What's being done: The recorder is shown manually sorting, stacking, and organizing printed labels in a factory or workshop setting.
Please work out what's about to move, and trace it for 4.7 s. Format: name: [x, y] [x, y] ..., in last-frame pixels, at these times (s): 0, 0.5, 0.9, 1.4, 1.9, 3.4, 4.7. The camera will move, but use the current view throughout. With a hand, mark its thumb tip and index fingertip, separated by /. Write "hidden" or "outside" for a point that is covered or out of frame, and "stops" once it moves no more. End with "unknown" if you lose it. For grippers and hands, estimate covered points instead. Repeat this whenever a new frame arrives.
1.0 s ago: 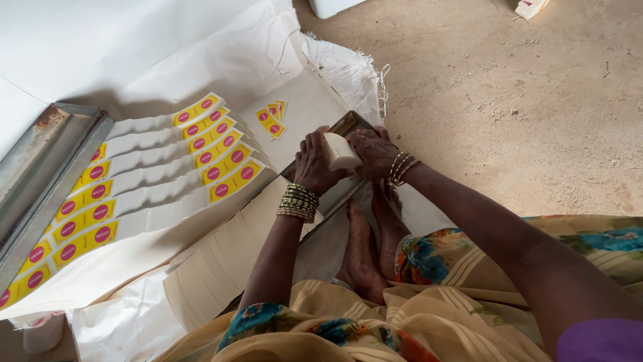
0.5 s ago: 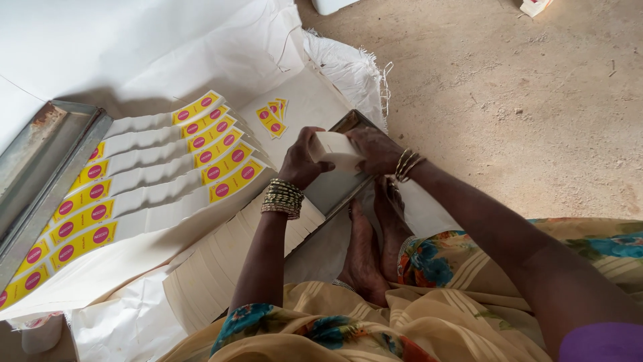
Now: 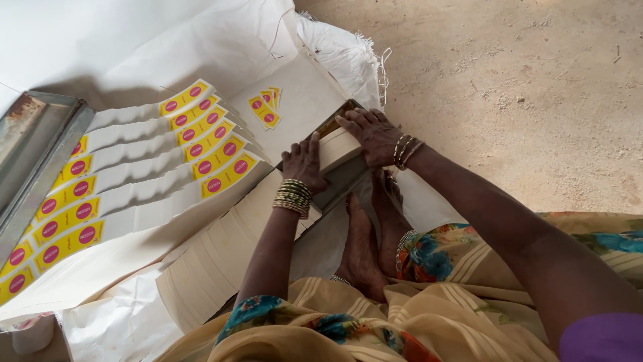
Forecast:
small stack of paper labels: [339, 148] [341, 149] [322, 144] [336, 143] [338, 135] [316, 179] hidden
left hand: [323, 182]/[316, 138] [319, 180]/[314, 147] [332, 172]/[317, 141] [325, 170]/[311, 148] [329, 164]/[318, 144] [365, 275]/[342, 255] [400, 327]/[383, 301]
right hand: [366, 154]/[339, 116] [369, 152]/[345, 120] [336, 156]/[312, 111] [360, 152]/[346, 107] [332, 128]/[330, 136] [300, 198]/[310, 139] [310, 152]/[319, 146]

